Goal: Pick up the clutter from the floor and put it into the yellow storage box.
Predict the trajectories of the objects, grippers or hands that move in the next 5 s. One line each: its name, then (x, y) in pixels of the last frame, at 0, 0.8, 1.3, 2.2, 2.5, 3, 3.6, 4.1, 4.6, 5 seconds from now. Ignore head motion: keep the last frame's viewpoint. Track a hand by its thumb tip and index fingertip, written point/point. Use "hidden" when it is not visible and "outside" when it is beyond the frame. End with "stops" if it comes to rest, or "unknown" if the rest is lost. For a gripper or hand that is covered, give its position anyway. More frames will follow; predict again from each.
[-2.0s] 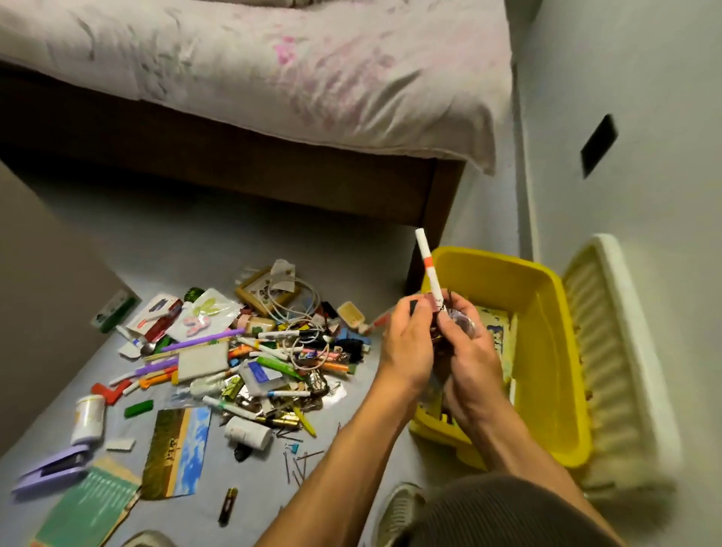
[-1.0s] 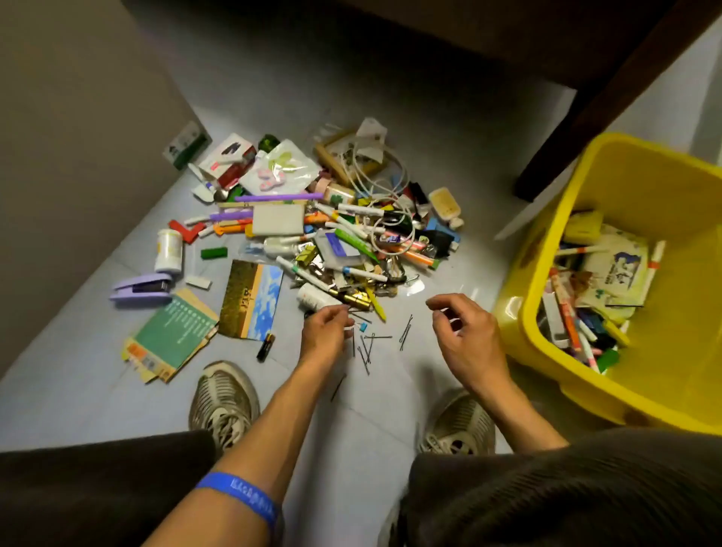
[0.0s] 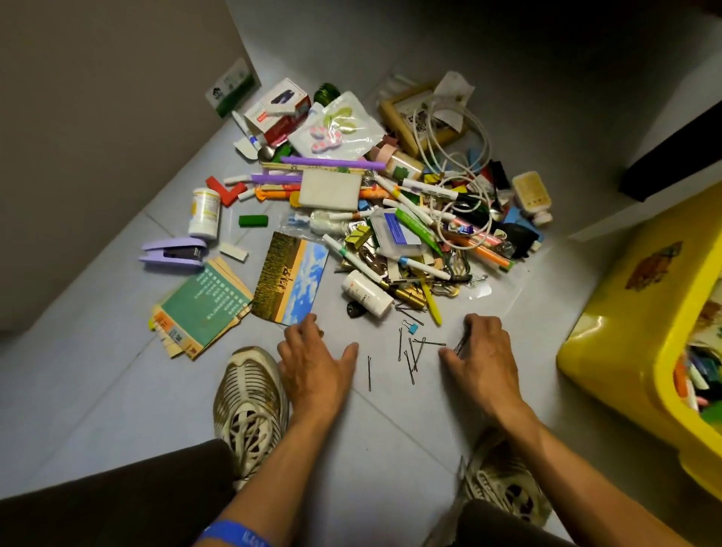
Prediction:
black and gold battery: (336, 342) (371, 339) (364, 338) (367, 338) (367, 337) (366, 340) (366, 347) (361, 340) (376, 324) (630, 315)
bunch of black hairpins: (411, 354) (409, 348) (405, 333) (377, 382) (381, 382) (348, 368) (373, 360) (369, 354) (386, 339) (640, 343)
brass lock cylinder with keys: (407, 297) (407, 297) (407, 297) (407, 297) (407, 297) (407, 297) (407, 297) (429, 293) (454, 289) outside
left hand: (353, 345)/(320, 320) (390, 371)/(399, 346) (378, 363)/(387, 352) (362, 345)/(380, 351) (368, 348)/(387, 353) (333, 338)/(356, 346) (367, 320)/(376, 327) (363, 314)/(373, 322) (383, 291)/(399, 303) (693, 265)/(720, 294)
right hand: (436, 348)/(458, 319) (407, 358)/(417, 335) (427, 354)/(427, 341) (416, 344)/(419, 347) (416, 344)/(423, 346) (367, 334)/(380, 342) (397, 300)/(422, 244) (402, 292)/(420, 250) (454, 289)/(438, 270) outside

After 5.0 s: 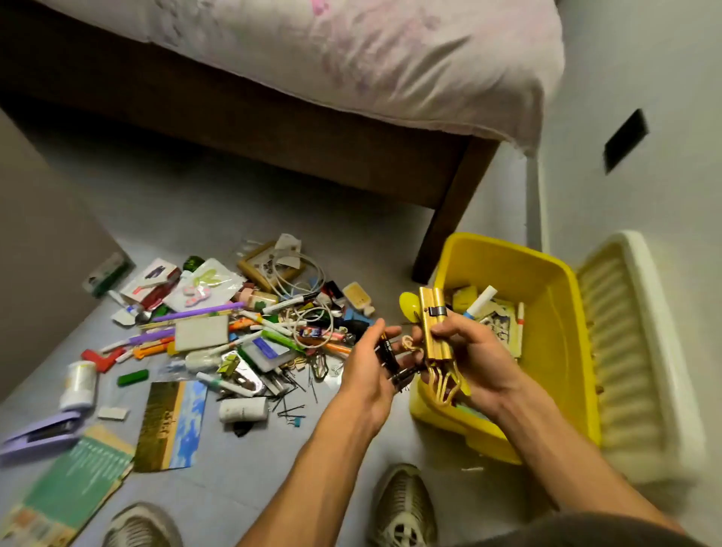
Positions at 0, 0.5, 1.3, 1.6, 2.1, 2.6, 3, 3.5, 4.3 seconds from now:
brass lock cylinder with keys: (435, 329) (473, 362) (518, 402) (518, 402) (518, 402) (518, 402) (518, 402) (518, 402) hidden
bunch of wrapped pens, white cable and sunglasses: (325, 335) (325, 335) (325, 335) (326, 328) (322, 291) (393, 254) (525, 202) (707, 209) (483, 360)
left hand: (395, 320)/(415, 330) (435, 310)/(445, 326) (272, 361)/(275, 356) (272, 361)/(278, 352) (271, 363)/(280, 353) (315, 343)/(318, 338) (412, 300)/(375, 243) (547, 155)/(579, 181) (399, 314)/(390, 300)
right hand: (440, 333)/(422, 322) (526, 324)/(509, 326) (305, 350)/(314, 325) (313, 356)/(313, 319) (299, 301)/(301, 293) (367, 270)/(361, 259) (537, 201)/(494, 185) outside/(708, 173) (463, 311)/(460, 303)

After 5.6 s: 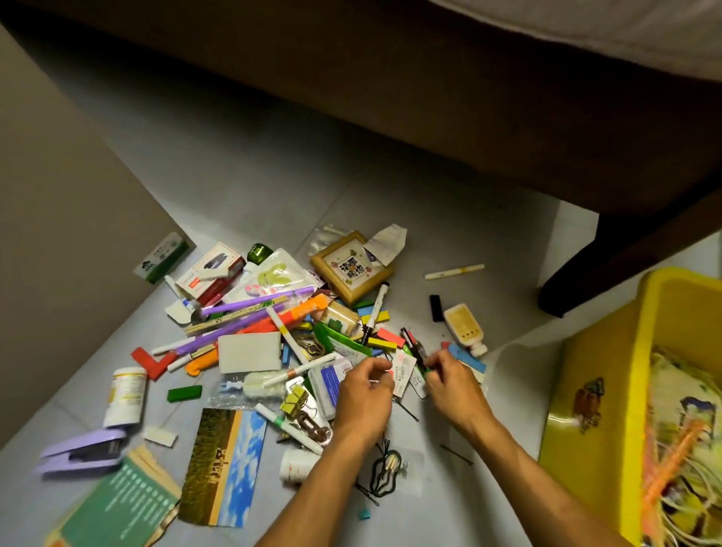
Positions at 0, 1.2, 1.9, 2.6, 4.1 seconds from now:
handful of colored blocks: (389, 338) (397, 345) (428, 411) (403, 419) (413, 383)
left hand: (388, 373)/(395, 363) (398, 337)/(393, 332) (440, 412)/(422, 397) (407, 395)/(427, 394) (417, 369)/(414, 361)
right hand: (429, 371)/(424, 371) (440, 326)/(443, 309) (474, 374)/(485, 363) (452, 355)/(466, 364) (450, 352)/(453, 341)

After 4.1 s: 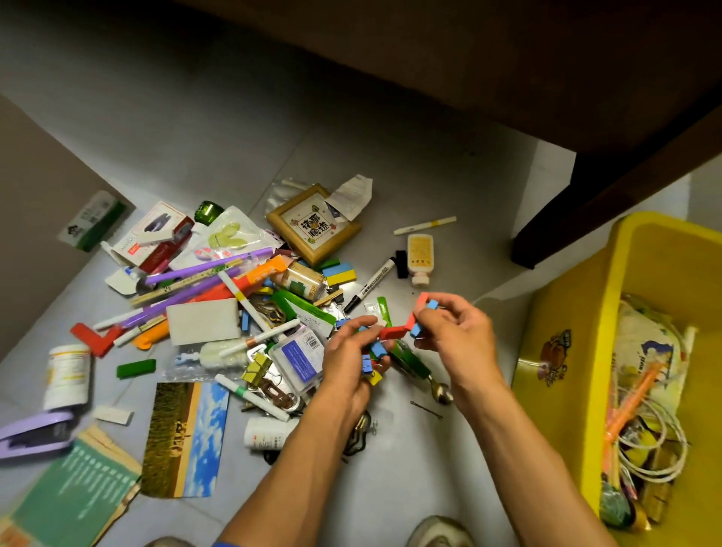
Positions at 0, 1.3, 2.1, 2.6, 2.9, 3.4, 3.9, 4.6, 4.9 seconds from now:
handful of colored blocks: (378, 344) (339, 329) (349, 345) (319, 346) (317, 341) (363, 317) (617, 348) (639, 462) (639, 462)
left hand: (383, 329)/(380, 321) (329, 308)/(339, 310) (335, 303)/(359, 319) (288, 291)/(319, 303) (280, 289)/(309, 301) (329, 283)/(348, 272) outside (333, 363)/(340, 351) (370, 302)/(366, 289)
right hand: (416, 310)/(419, 299) (381, 376)/(392, 374) (346, 327)/(341, 320) (345, 282)/(320, 259) (330, 295)/(330, 270) (396, 296)/(375, 273) outside (420, 363)/(414, 349) (411, 352)/(411, 340)

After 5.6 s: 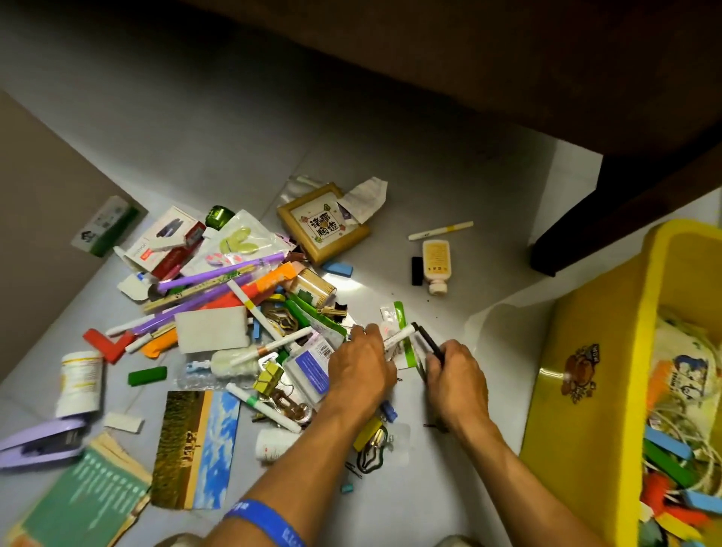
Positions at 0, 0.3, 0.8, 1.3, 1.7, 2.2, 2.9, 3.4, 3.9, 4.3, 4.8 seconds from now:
white marker with black cap: (397, 336) (377, 312) (394, 306) (386, 312) (396, 313) (414, 329) (387, 323) (700, 417) stops
green and white sachet with red and white packet: (399, 330) (397, 335) (403, 337) (400, 340) (410, 336) (423, 344) (425, 334) (537, 366) (658, 401) stops
metal spoon: (449, 409) (449, 409) (449, 409) (428, 408) (430, 452) (438, 453) (501, 493) hidden hidden hidden hidden
black pen and red block: (429, 344) (432, 375) (465, 398) (433, 406) (451, 415) (476, 425) (519, 443) (620, 438) outside stops
bunch of clips, bagged cord and yellow block: (371, 440) (371, 440) (371, 440) (371, 440) (371, 440) (371, 440) (371, 440) (371, 440) (371, 440) (382, 438) (384, 422)
left hand: (394, 356)/(374, 335) (394, 343)/(393, 335) (405, 339)/(387, 325) (401, 352)/(381, 336) (423, 343)/(391, 334) (414, 362)/(402, 345) (451, 400)/(445, 382) (686, 399)/(675, 392) (356, 441)/(363, 425) (385, 463)/(373, 404) (398, 434)/(376, 402)
right hand: (427, 352)/(435, 353) (413, 382)/(435, 370) (467, 398)/(458, 383) (422, 412)/(440, 413) (436, 417)/(454, 423) (448, 454)/(448, 442) (577, 438)/(565, 471) outside (434, 464)/(424, 458) (416, 446)/(418, 446) (402, 424)/(390, 395)

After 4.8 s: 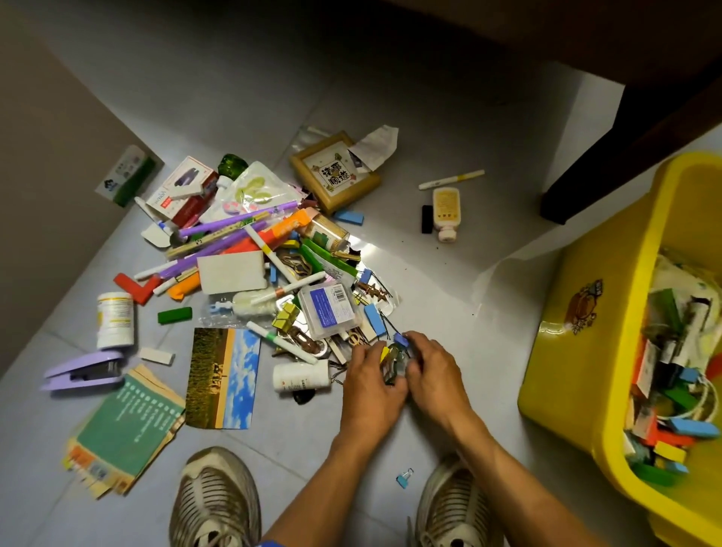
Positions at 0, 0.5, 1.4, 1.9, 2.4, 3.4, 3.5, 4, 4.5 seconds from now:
bunch of clips, bagged cord and yellow block: (394, 359) (398, 335) (658, 357) stops
small white bottle with yellow label: (447, 211) (447, 211) (447, 211) hidden hidden (400, 187) (405, 191) (462, 252) (581, 382)
white marker with yellow band: (451, 179) (451, 179) (451, 179) (451, 179) (453, 193) (402, 292) (402, 292) (468, 287) (597, 278)
small black block: (426, 219) (426, 219) (426, 219) (426, 211) hidden hidden hidden hidden (403, 309)
small wooden picture frame: (334, 171) (334, 171) (334, 171) (334, 171) (334, 171) (362, 201) (364, 203) (356, 179) (472, 213)
crumpled white paper slip: (375, 148) (375, 148) (375, 148) (375, 148) (375, 148) (393, 167) (397, 170) (409, 277) (618, 263)
left hand: (406, 366)/(386, 339) (405, 350)/(404, 317) (524, 267)/(512, 223) (438, 232)/(438, 203) (398, 207)/(412, 206) (364, 188)/(339, 194) (366, 186)/(341, 190) (343, 172)/(324, 176) (467, 217)/(440, 228)
right hand: (411, 359)/(399, 334) (425, 339)/(416, 317) (562, 282)/(564, 251) (437, 210)/(438, 183) (434, 202)/(433, 182) (382, 188)/(382, 180) (397, 181)/(398, 184) (402, 292)/(409, 287) (610, 288)/(588, 276)

